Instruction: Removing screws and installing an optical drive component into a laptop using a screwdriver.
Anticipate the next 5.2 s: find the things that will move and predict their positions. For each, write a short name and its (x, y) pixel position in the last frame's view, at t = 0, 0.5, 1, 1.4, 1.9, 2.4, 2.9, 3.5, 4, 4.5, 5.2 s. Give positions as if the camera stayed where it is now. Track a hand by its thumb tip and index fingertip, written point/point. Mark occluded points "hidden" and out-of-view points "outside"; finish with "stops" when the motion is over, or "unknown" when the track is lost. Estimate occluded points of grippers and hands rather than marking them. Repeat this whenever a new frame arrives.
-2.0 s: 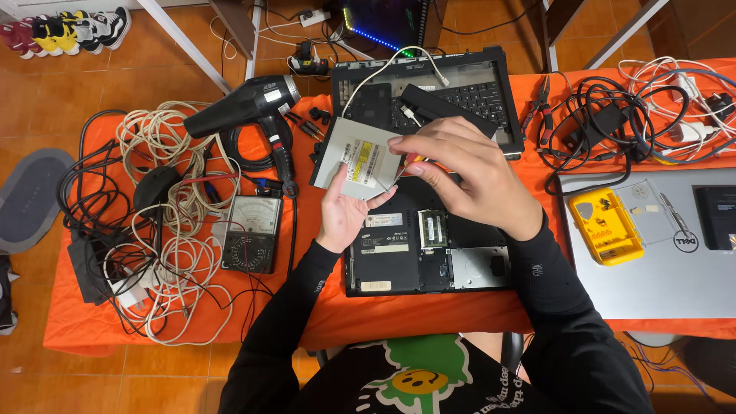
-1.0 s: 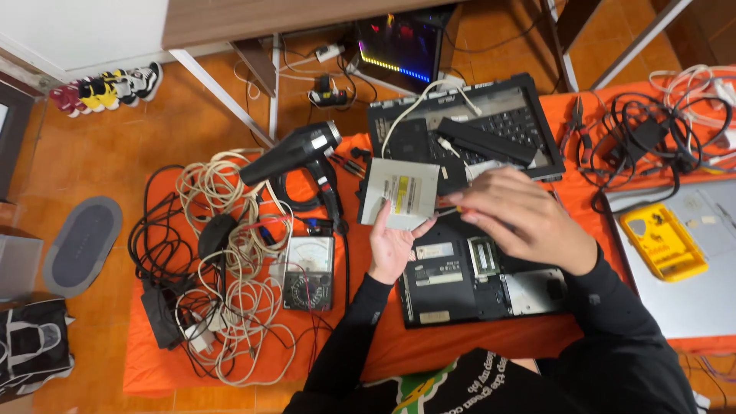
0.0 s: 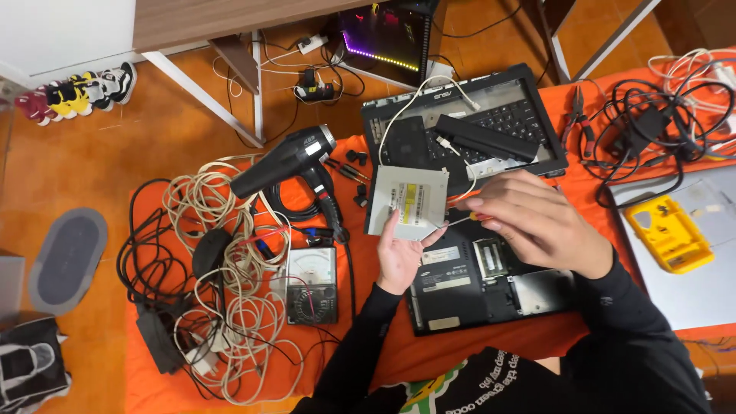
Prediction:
silver optical drive with yellow label: (407, 202) (413, 206) (414, 208) (418, 214) (422, 212) (419, 212) (419, 211) (421, 212) (426, 215) (417, 211) (407, 209)
screwdriver with yellow and red handle: (468, 219) (483, 241) (497, 255) (504, 248) (502, 252) (503, 254) (503, 255) (509, 255) (509, 247) (517, 241) (541, 239)
left hand: (394, 213)/(419, 197) (397, 217)/(423, 200) (394, 220)/(423, 203) (398, 223)/(428, 205) (389, 220)/(426, 200) (388, 219)/(426, 201) (394, 220)/(426, 202) (391, 220)/(426, 200) (390, 236)/(430, 202) (384, 226)/(418, 199) (391, 227)/(415, 198)
right hand: (483, 223)/(472, 203) (495, 248)/(478, 226) (499, 257)/(480, 237) (500, 253)/(489, 234) (501, 254)/(485, 238) (501, 262)/(488, 239) (501, 262)/(485, 239) (506, 264)/(491, 239) (503, 253)/(490, 233) (510, 247)/(502, 220) (543, 237)/(543, 207)

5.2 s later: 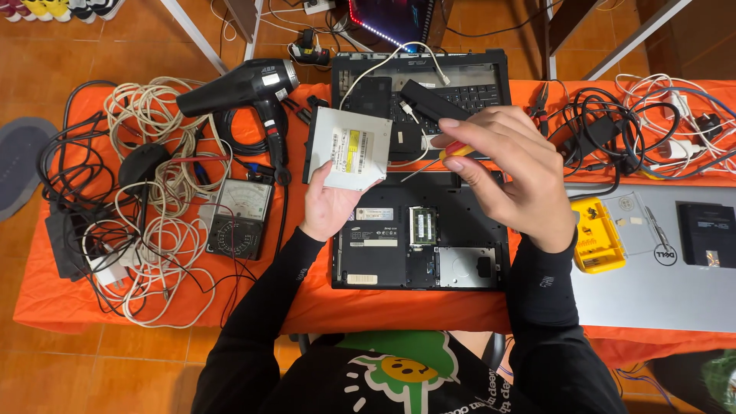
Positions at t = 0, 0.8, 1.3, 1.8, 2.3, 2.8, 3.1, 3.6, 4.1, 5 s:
screwdriver with yellow and red handle: (442, 158) (444, 158) (634, 175) (712, 274) (709, 305) (696, 291) (693, 291) (691, 288) (675, 280) (702, 293)
left hand: (328, 161)/(360, 141) (326, 159)/(354, 136) (325, 157)/(351, 140) (321, 164)/(337, 141) (322, 156)/(341, 134) stops
right hand: (446, 159)/(447, 121) (446, 162)/(452, 119) (680, 183)/(693, 175) outside outside (729, 309)/outside (725, 305)/outside (726, 302)/(731, 307) (701, 290)/(707, 295) outside

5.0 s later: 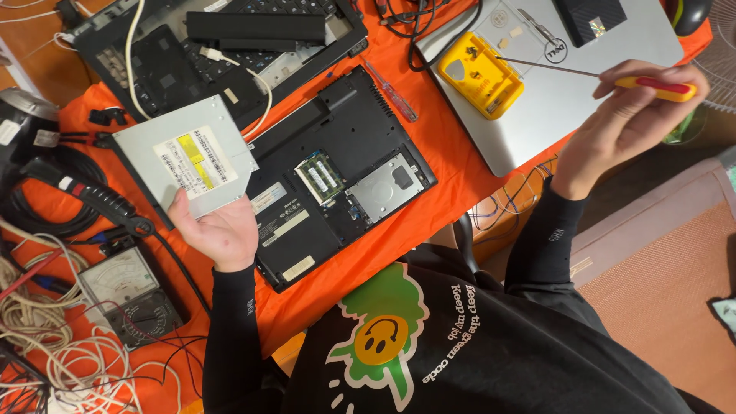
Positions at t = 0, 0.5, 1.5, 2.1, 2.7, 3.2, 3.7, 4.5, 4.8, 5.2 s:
silver optical drive with yellow label: (184, 158) (187, 171) (191, 188) (177, 180) (192, 168) (190, 166) (195, 168) (192, 169) (192, 170) (197, 166)
screwdriver with yellow and red handle: (603, 77) (591, 6) (281, 47) (229, 69) (217, 98) (218, 103) (216, 103) (209, 109) stops
left hand: (177, 196)/(180, 149) (177, 206)/(181, 163) (185, 220)/(193, 175) (174, 218)/(185, 170) (214, 203)/(214, 166) (213, 204)/(215, 164) (217, 205)/(217, 165) (226, 207)/(209, 168) (228, 207)/(211, 170) (233, 204)/(221, 169)
right hand: (647, 85)/(651, 73) (654, 15)/(623, 11) outside (251, 12)/(252, 16) (199, 29)/(210, 55) (198, 38)/(208, 61) (197, 40)/(200, 66) (194, 47)/(201, 66) stops

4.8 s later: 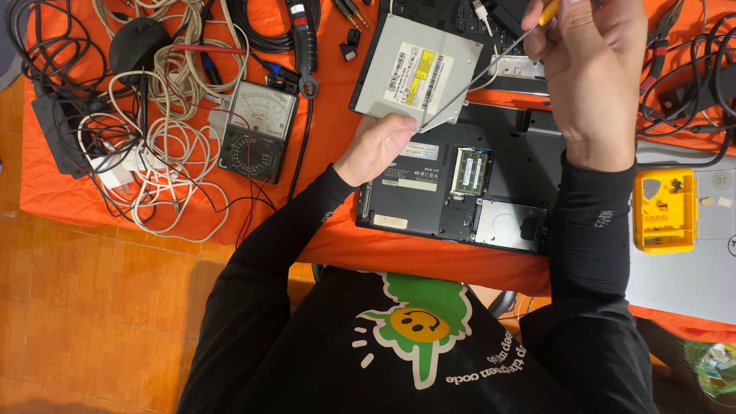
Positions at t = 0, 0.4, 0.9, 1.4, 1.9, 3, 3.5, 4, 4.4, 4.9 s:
screwdriver with yellow and red handle: (512, 46) (510, 46) (511, 44) (517, 43) (526, 53) (521, 55) (523, 60) (524, 62) (534, 55) (542, 53)
left hand: (407, 122)/(421, 85) (412, 123)/(425, 91) (412, 125)/(424, 101) (409, 122)/(423, 90) (400, 117)/(419, 88) (398, 110)/(424, 88) (408, 123)/(422, 90) (414, 125)/(423, 99) (415, 130)/(421, 97) (409, 127)/(421, 99)
right hand: outside/(557, 11) outside/(554, 14) outside/(559, 19) (582, 2)/(566, 24) (589, 36)/(577, 33) (580, 17)/(569, 13) (572, 46)/(569, 41) (568, 43)/(568, 35) (585, 38)/(582, 40) (601, 33)/(593, 25)

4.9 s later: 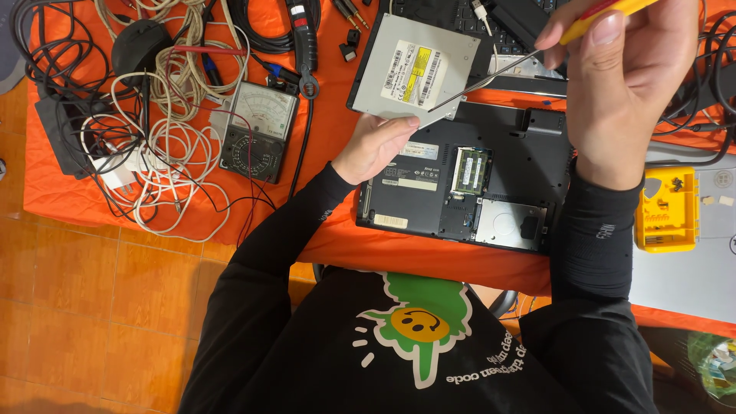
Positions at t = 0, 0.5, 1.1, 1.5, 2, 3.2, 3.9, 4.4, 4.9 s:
silver optical drive with yellow label: (414, 70) (413, 71) (414, 73) (429, 91) (441, 101) (440, 101) (433, 94) stops
screwdriver with yellow and red handle: (543, 48) (541, 50) (536, 57) (520, 61) (504, 68) (500, 72) (516, 65) (531, 75) (531, 82)
left hand: (409, 125)/(421, 96) (412, 127)/(422, 96) (407, 122)/(421, 90) (393, 100)/(432, 91) (398, 100)/(441, 92) (396, 100)/(439, 91) (384, 90)/(436, 86) (380, 86)/(435, 85) (378, 85)/(431, 83)
right hand: (604, 27)/(595, 19) (602, 31)/(591, 29) (593, 38)/(587, 28) (574, 29)/(567, 19) (557, 30)/(544, 38) (546, 42)/(538, 41) (568, 31)/(562, 38) (579, 60)/(582, 48) (574, 81)/(584, 56)

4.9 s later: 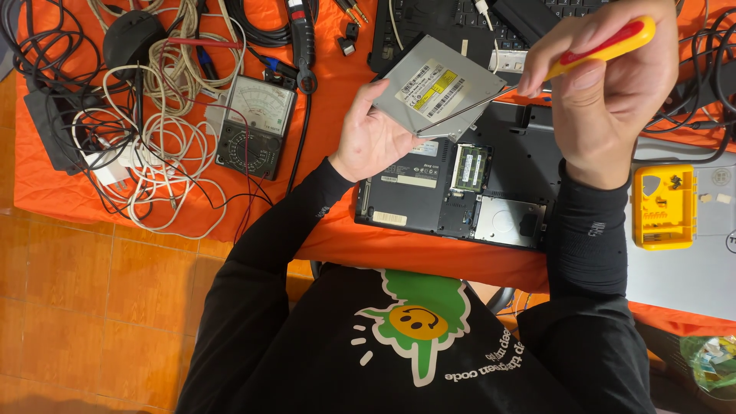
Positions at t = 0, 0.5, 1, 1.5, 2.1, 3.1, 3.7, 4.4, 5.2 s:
screwdriver with yellow and red handle: (537, 78) (535, 81) (536, 81) (534, 82) (531, 84) (530, 88) (530, 87) (528, 88) (524, 90)
left hand: (380, 80)/(433, 78) (380, 79)/(436, 76) (379, 79)/(434, 76) (380, 81)/(432, 73) (381, 83)/(431, 76) (385, 84)/(433, 76) (387, 88)/(432, 78) (390, 91)/(433, 81) (413, 135)/(435, 105)
right hand: (581, 77)/(590, 52) (577, 77)/(587, 54) (578, 79)/(588, 56) (578, 80)/(588, 53) (574, 80)/(582, 53) (569, 90)/(582, 62) (568, 94)/(581, 61) (566, 90)/(579, 62) (564, 87)/(573, 69)

